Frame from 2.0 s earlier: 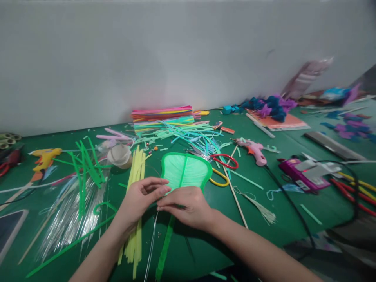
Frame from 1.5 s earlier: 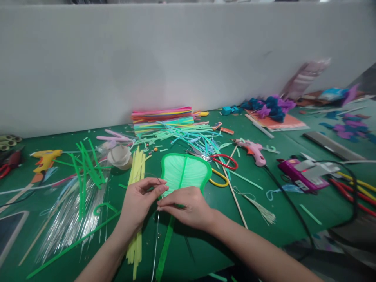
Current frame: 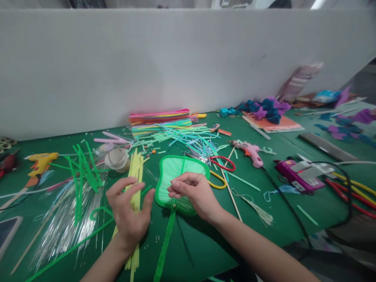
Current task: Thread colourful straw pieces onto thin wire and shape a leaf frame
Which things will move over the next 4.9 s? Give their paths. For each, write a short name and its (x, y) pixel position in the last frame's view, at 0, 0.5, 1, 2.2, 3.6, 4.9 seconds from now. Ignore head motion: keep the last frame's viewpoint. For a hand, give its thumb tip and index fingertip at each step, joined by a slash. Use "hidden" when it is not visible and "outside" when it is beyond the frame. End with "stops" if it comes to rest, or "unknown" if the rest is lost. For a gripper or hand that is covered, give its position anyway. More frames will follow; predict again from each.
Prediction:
thin silver wire: (175, 202) (166, 194) (172, 193) (170, 188) (161, 189) (170, 205)
left hand: (152, 188)/(144, 179) (168, 195)/(171, 201) (171, 194)/(172, 200) (169, 190)/(173, 189) (156, 186)/(158, 189) (153, 204)/(169, 205)
right hand: (171, 184)/(173, 185) (166, 191)/(171, 189) (169, 186)/(173, 186) (170, 187)/(171, 186) (171, 193)/(167, 192) (173, 210)/(174, 208)

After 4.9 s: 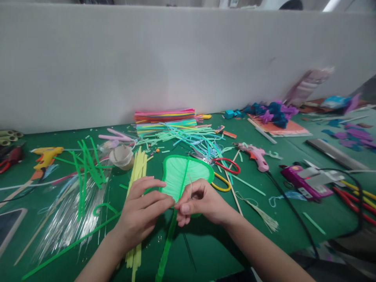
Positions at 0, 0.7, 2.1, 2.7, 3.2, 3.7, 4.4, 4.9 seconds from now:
thin silver wire: (175, 205) (178, 207) (167, 188) (164, 192) (164, 191) (162, 195) stops
left hand: (158, 204)/(174, 205) (170, 207)/(175, 214) (169, 203)/(179, 197) (165, 184)/(168, 194) (163, 186)/(165, 199) (162, 186)/(161, 199) (161, 186)/(160, 205) (159, 189)/(157, 208)
right hand: (179, 210)/(179, 209) (184, 215)/(182, 215) (185, 212)/(182, 209) (179, 206)/(177, 205) (177, 220)/(175, 217) (177, 226)/(173, 221) (174, 228)/(174, 221) (174, 233)/(171, 227)

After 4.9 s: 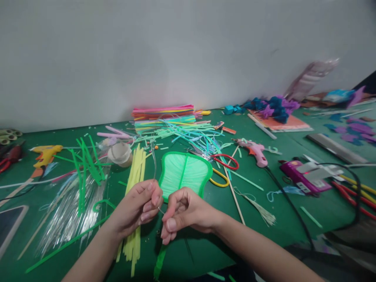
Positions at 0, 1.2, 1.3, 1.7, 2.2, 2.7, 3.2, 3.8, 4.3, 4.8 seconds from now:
thin silver wire: (156, 192) (151, 195) (150, 195) (151, 194) (154, 192) (164, 189) (176, 196) (166, 190) (161, 184) (159, 185)
thin silver wire: hidden hidden hidden hidden hidden hidden hidden (178, 212) (175, 200) (176, 199)
left hand: (156, 185)/(154, 204) (148, 175)/(148, 192) (148, 174)/(148, 190) (150, 174)/(150, 189) (151, 172)/(154, 185) (168, 182)/(170, 190) (177, 193)/(177, 196) (168, 183)/(165, 188) (165, 182)/(162, 188) (162, 184)/(161, 189)
right hand: (170, 227)/(168, 221) (174, 195)/(167, 199) (175, 193)/(167, 199) (174, 189)/(169, 197) (175, 184)/(170, 190) (181, 167)/(173, 167) (179, 175)/(175, 174) (166, 193)/(166, 192) (165, 186)/(169, 189) (170, 185)/(172, 189)

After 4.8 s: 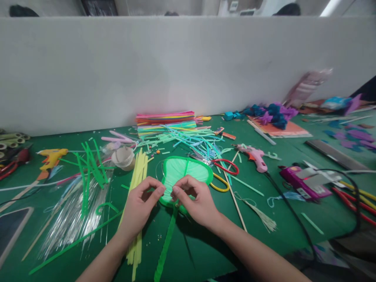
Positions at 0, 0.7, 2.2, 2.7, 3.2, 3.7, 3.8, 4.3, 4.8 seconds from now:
thin silver wire: (161, 188) (150, 209) (151, 206) (155, 201) (155, 200) (155, 201) (155, 201) (145, 191) hidden
thin silver wire: (177, 202) (190, 181) (210, 199) (198, 185) (213, 192) (205, 188) (212, 192) (214, 182) (220, 193)
left hand: (164, 187)/(163, 192) (156, 177)/(151, 182) (152, 174)/(149, 178) (153, 173)/(151, 177) (153, 173)/(149, 176) (156, 177)/(152, 181) (157, 179)/(152, 182) (144, 174)/(141, 177) (180, 215)/(173, 221)
right hand: (172, 188)/(174, 192) (189, 168)/(183, 169) (196, 179)/(199, 186) (191, 169)/(192, 175) (204, 165)/(201, 168) (197, 174)/(196, 181) (201, 177)/(199, 177) (213, 165)/(209, 167) (225, 169)/(220, 174)

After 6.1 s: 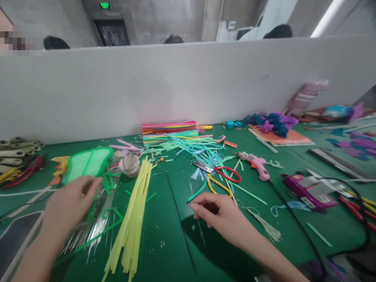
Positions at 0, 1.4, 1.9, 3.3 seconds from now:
thin silver wire: (196, 213) (188, 187) stops
bundle of yellow straws: (134, 215) (135, 213) (128, 217) (114, 206)
long wooden stick: (236, 204) (236, 204) (240, 218) (261, 194)
left hand: (101, 183)/(99, 186) (168, 218)/(168, 174) (149, 203)/(149, 189) (166, 199)/(164, 186)
right hand: (191, 205)/(190, 212) (184, 204)/(188, 174) (199, 206)/(196, 186) (219, 192)/(214, 192)

